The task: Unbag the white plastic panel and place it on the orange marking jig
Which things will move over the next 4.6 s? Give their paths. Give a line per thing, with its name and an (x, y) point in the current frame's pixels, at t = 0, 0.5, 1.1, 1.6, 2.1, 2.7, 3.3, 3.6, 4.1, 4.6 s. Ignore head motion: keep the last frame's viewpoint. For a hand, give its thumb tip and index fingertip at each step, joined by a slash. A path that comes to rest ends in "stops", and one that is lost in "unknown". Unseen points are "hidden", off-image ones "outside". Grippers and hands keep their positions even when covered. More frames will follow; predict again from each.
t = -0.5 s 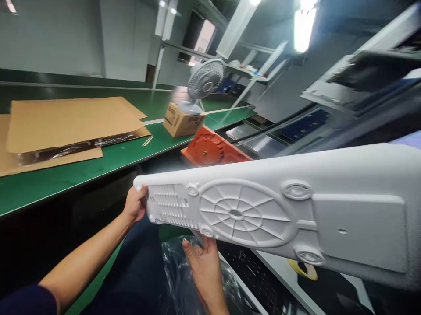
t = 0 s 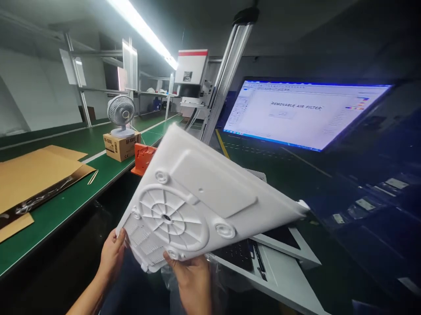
white vented plastic panel: (184, 206) (119, 225) (104, 232) (149, 190) (155, 167) (156, 161) (158, 160) (157, 160) (158, 160) (162, 160)
clear plastic bag: (191, 284) (249, 265) (226, 271) (199, 255) (204, 217) (200, 208) (200, 206) (201, 208) (202, 209) (202, 216)
right hand: (161, 255)/(167, 242) (179, 238)/(167, 231) (203, 236)/(209, 218) (191, 212)/(201, 222) (192, 185)/(199, 193) (191, 176)/(196, 182) (192, 175)/(196, 181) (191, 176)/(196, 180) (190, 171)/(197, 174) (190, 172)/(197, 174)

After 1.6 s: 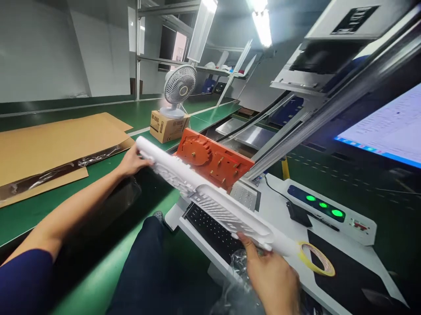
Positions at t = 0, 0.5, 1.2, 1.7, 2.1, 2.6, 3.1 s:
white vented plastic panel: (207, 196) (209, 162) (212, 155) (214, 155) (214, 154) (215, 155) (220, 156)
clear plastic bag: (240, 287) (253, 241) (249, 229) (250, 226) (251, 230) (253, 231) (249, 239)
left hand: (155, 163)/(148, 146) (180, 149)/(174, 140) (185, 145)/(176, 137) (186, 144)/(178, 135) (185, 144)/(179, 128) (198, 150)/(203, 132) (199, 149)/(201, 134)
right hand: (242, 232)/(250, 248) (246, 196)/(252, 208) (249, 185)/(251, 194) (250, 185)/(252, 193) (247, 185)/(253, 192) (248, 179)/(256, 184) (248, 179)/(256, 184)

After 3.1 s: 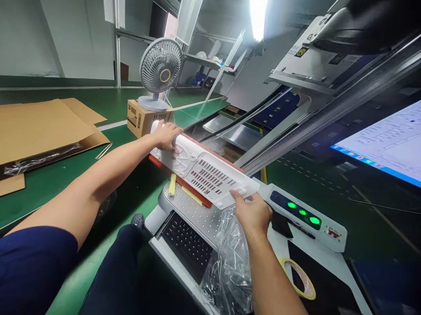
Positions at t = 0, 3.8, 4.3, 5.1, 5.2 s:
clear plastic bag: (228, 262) outside outside outside outside
left hand: (177, 151)/(181, 132) outside/(96, 308) outside (121, 293)/(121, 299) (119, 287)/(119, 291)

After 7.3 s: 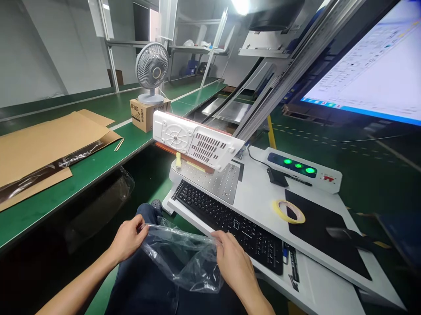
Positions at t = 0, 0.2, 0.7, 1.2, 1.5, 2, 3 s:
clear plastic bag: (183, 255) (178, 264) (177, 250) (183, 230) (198, 217) (200, 201) (203, 207)
left hand: (147, 226)/(141, 232) (147, 234)/(149, 226) (143, 223)/(141, 227) (150, 207)/(149, 206) (157, 149)/(154, 146) (169, 129)/(158, 122) (165, 129)/(157, 125)
right hand: (218, 242)/(209, 237) (205, 245)/(197, 239) (210, 245)/(204, 241) (205, 206)/(207, 209) (223, 165)/(226, 172) (220, 157)/(224, 163) (219, 161)/(223, 166)

